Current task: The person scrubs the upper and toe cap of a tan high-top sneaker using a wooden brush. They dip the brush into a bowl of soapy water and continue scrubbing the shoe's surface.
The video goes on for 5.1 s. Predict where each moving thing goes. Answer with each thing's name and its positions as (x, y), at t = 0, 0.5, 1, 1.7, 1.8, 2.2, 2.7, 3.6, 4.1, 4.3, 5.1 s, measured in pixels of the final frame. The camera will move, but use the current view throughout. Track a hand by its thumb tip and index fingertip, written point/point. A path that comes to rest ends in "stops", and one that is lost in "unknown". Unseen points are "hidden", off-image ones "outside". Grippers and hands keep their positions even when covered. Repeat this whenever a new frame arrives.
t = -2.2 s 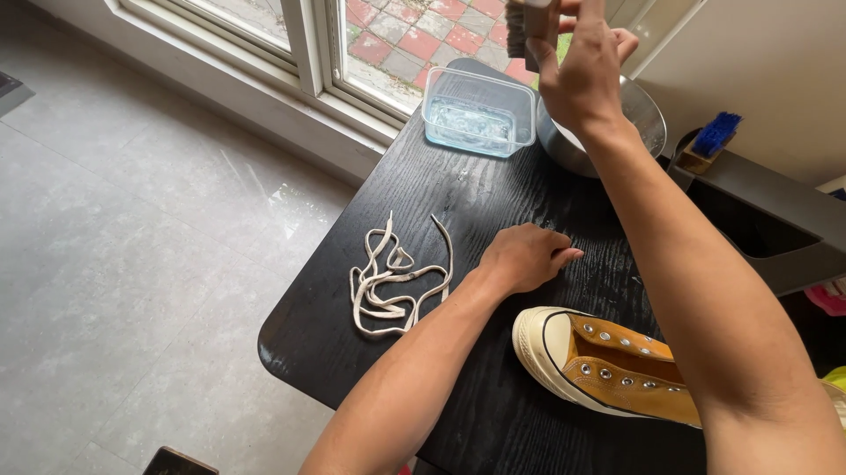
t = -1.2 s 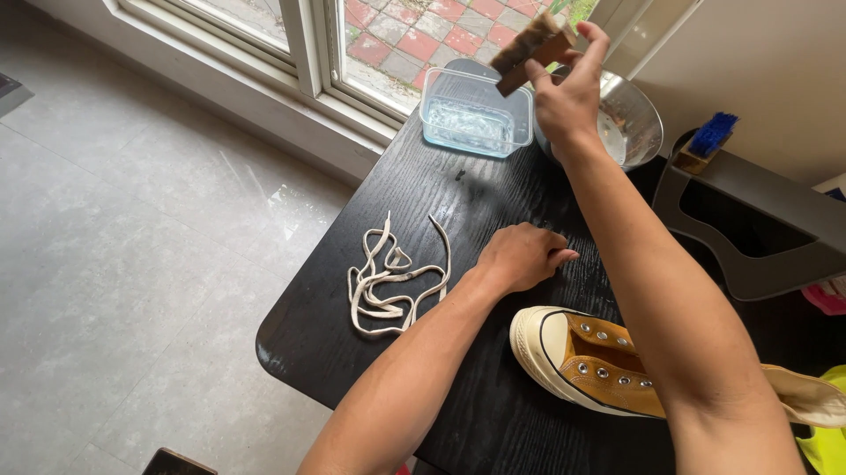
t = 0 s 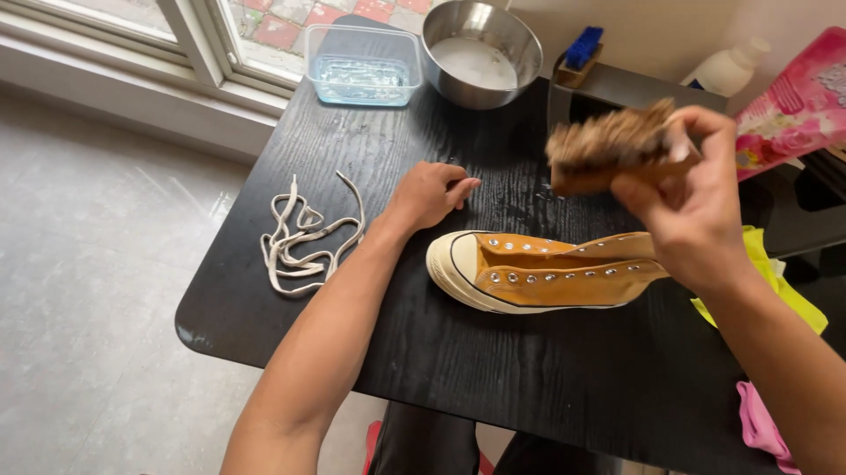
wooden brush with brown bristles: (621, 149) (598, 236) (573, 267) (664, 284) (647, 275) (652, 267) (664, 235) (647, 247) (628, 260) (671, 246) (626, 264)
tan high-top sneaker: (555, 272) (555, 272) (555, 272) (555, 272) (546, 263) (543, 265) (570, 265) (532, 271) (528, 270) (523, 269) (530, 264)
left hand: (477, 179)/(459, 200) (475, 175)/(459, 201) (473, 175)/(459, 199) (474, 173)/(462, 194) (473, 174)/(462, 193) (483, 174)/(472, 198) (631, 246)/(610, 232) (577, 236)/(572, 246) (578, 232)/(582, 241) (571, 231)/(580, 234) (605, 226)/(604, 240)
right hand: (617, 183)/(665, 124) (605, 272)/(626, 198) (595, 288)/(586, 255) (648, 299)/(718, 284) (639, 291)/(707, 273) (659, 274)/(713, 258) (676, 239)/(713, 225) (635, 269)/(687, 253) (619, 280)/(663, 253) (648, 265)/(695, 243) (622, 277)/(629, 268)

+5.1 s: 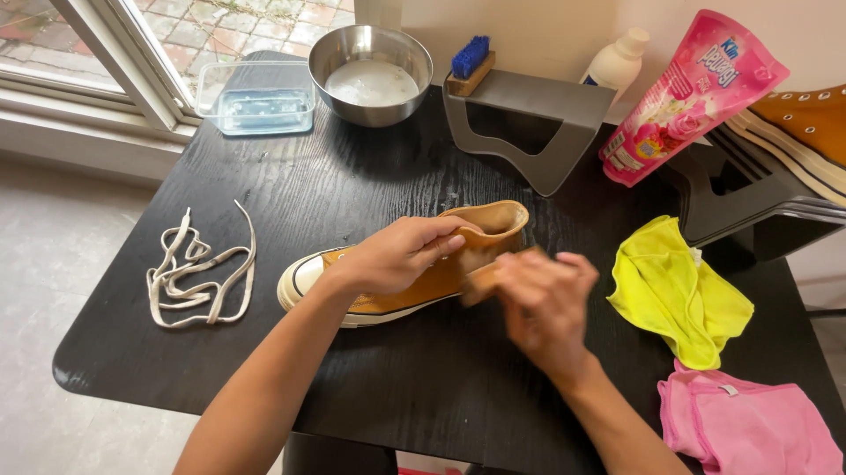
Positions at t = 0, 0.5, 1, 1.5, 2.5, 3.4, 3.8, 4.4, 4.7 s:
wooden brush with brown bristles: (497, 272) (504, 249) (524, 235) (494, 267) (525, 242) (469, 283) (467, 283) (523, 244) (521, 246)
left hand: (461, 235)/(471, 249) (461, 225)/(475, 234) (458, 228)/(488, 218) (465, 229)/(493, 223) (465, 227)/(494, 220) (465, 229)/(491, 218) (463, 237)/(488, 224) stops
right hand: (500, 286)/(496, 275) (498, 272)/(551, 233) (523, 246)/(558, 218) (500, 272)/(540, 240) (520, 257)/(560, 233) (469, 295)/(513, 247) (464, 299)/(512, 251) (525, 252)/(559, 233) (526, 254)/(561, 232)

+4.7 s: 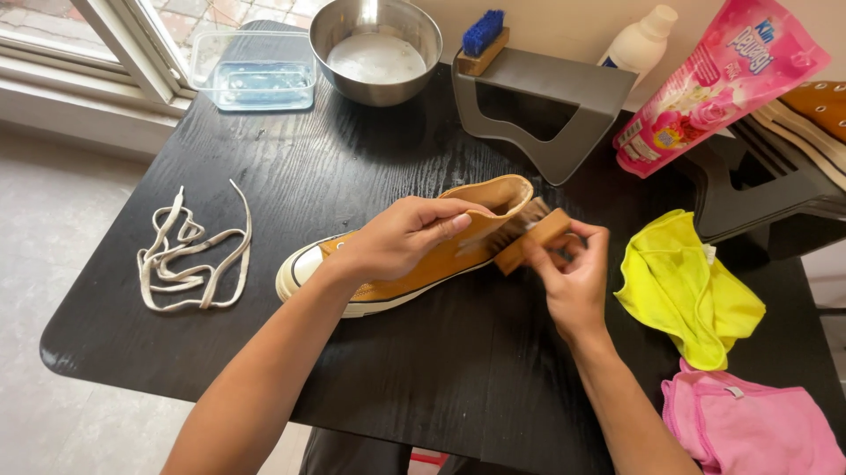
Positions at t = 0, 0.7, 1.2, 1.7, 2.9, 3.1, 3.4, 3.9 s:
wooden brush with brown bristles: (526, 235) (475, 267) (540, 228) (494, 251) (510, 232) (473, 253) (492, 240) (500, 245)
left hand: (463, 216)/(489, 214) (468, 206)/(494, 201) (465, 207)/(491, 204) (462, 205)/(487, 200) (418, 243)/(486, 212) (416, 241)/(482, 210) (444, 235)/(484, 210) (449, 222)/(473, 219)
right hand: (531, 244)/(568, 222) (477, 275)/(526, 235) (520, 248)/(592, 210) (488, 271)/(519, 240) (492, 257)/(532, 232) (478, 271)/(506, 242) (484, 265)/(512, 236) (501, 257)/(524, 238)

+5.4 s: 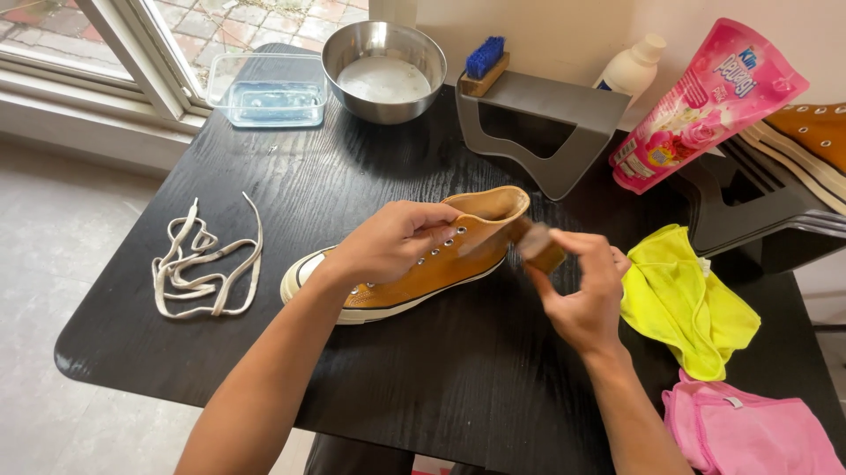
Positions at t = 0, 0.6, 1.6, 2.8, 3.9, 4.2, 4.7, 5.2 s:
wooden brush with brown bristles: (539, 247) (482, 255) (480, 260) (513, 242) (526, 256) (535, 247) (529, 262) (533, 259)
left hand: (449, 232)/(469, 231) (455, 233)/(483, 226) (426, 260)/(476, 227) (454, 228)/(473, 224) (447, 228)/(469, 229) stops
right hand: (530, 266)/(553, 238) (476, 283)/(511, 256) (472, 284)/(510, 262) (516, 263)/(529, 234) (541, 276)/(532, 246) (543, 271)/(540, 239) (523, 283)/(530, 242) (522, 274)/(546, 237)

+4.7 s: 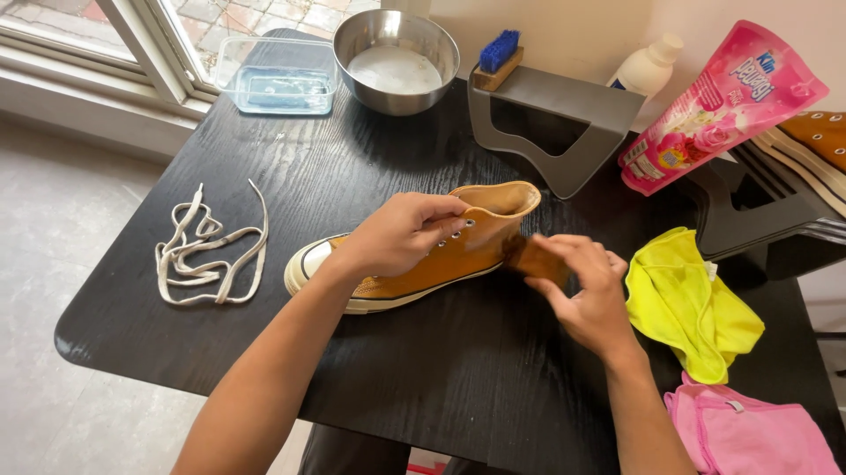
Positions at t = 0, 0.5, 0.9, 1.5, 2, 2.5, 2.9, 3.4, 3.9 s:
wooden brush with brown bristles: (535, 259) (540, 255) (526, 265) (516, 266) (513, 257) (464, 280) (467, 271) (446, 284) (470, 270)
right hand: (529, 279)/(537, 238) (528, 270)/(553, 234) (517, 274)/(544, 242) (505, 286)/(527, 245) (520, 277)/(517, 247) (477, 289)/(464, 271) (485, 283)/(469, 268) (469, 289)/(451, 281) (482, 280)/(481, 260)

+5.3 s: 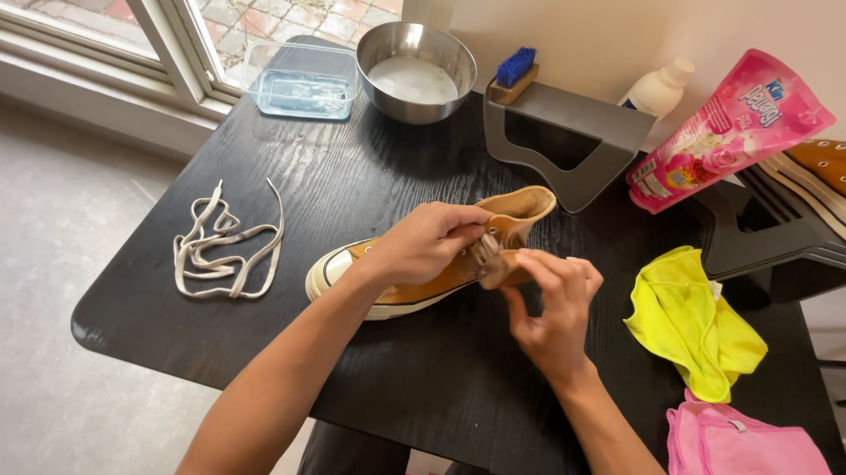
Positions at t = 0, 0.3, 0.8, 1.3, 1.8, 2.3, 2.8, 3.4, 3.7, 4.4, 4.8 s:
wooden brush with brown bristles: (497, 264) (482, 277) (513, 267) (509, 249) (506, 244) (444, 281) (419, 300) (484, 245) (448, 281) (513, 229) (467, 250)
tan high-top sneaker: (442, 273) (439, 277) (438, 267) (430, 263) (429, 262) (426, 258) stops
left hand: (480, 230)/(502, 230) (473, 227)/(498, 226) (378, 301)/(351, 225) (372, 341)/(330, 253) (377, 342)/(341, 266) (379, 341)/(345, 274) (381, 345)/(342, 277) stops
right hand: (503, 281)/(533, 253) (492, 290)/(498, 263) (525, 278)/(522, 251) (510, 271)/(513, 236) (488, 273)/(505, 232) (434, 317)/(443, 273) (413, 343)/(422, 296) (465, 275)/(483, 238) (443, 310)/(453, 267) (475, 271)/(498, 238) (444, 289)/(457, 252)

